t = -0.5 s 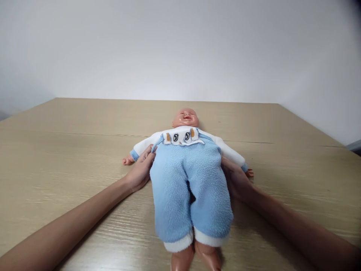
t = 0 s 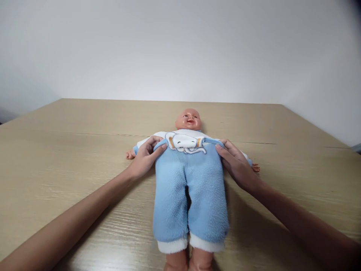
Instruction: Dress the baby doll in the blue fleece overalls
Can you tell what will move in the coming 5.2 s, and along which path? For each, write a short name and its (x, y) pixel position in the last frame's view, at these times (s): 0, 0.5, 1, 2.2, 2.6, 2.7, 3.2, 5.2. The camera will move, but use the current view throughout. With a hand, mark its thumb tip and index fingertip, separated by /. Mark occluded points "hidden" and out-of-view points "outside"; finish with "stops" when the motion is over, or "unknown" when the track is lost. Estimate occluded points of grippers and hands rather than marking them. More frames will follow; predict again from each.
left hand: (167, 146)/(165, 146) (163, 152)/(168, 150) (166, 147)/(165, 152) (158, 143)/(157, 144) (159, 145)/(159, 147) (158, 145)/(159, 147) (154, 159)/(155, 154) (176, 123)/(175, 126)
right hand: (215, 148)/(216, 151) (214, 153)/(208, 153) (215, 150)/(209, 150) (170, 126)/(173, 130) (151, 144)/(148, 146) (151, 144)/(146, 144) (166, 134)/(158, 130) (175, 131)/(175, 133)

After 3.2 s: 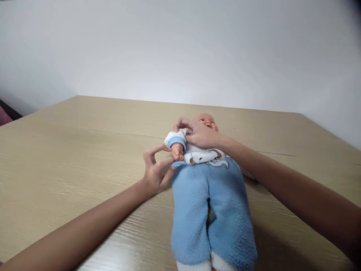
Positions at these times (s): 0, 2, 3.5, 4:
left hand: (172, 164)/(175, 160) (194, 127)/(192, 130) (172, 148)/(182, 150) (231, 151)/(228, 148)
right hand: (184, 139)/(176, 134) (197, 137)/(193, 137) (220, 150)/(220, 141) (263, 180)/(261, 166)

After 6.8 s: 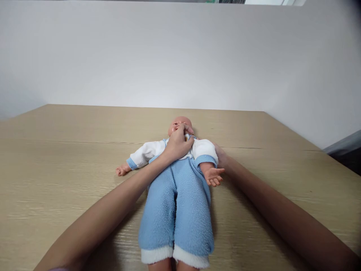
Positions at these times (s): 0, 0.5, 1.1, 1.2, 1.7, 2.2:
left hand: (191, 137)/(192, 133) (192, 139)/(192, 136) (194, 141)/(193, 139) (194, 140)/(192, 138) (205, 150)/(202, 149) (205, 154)/(199, 155)

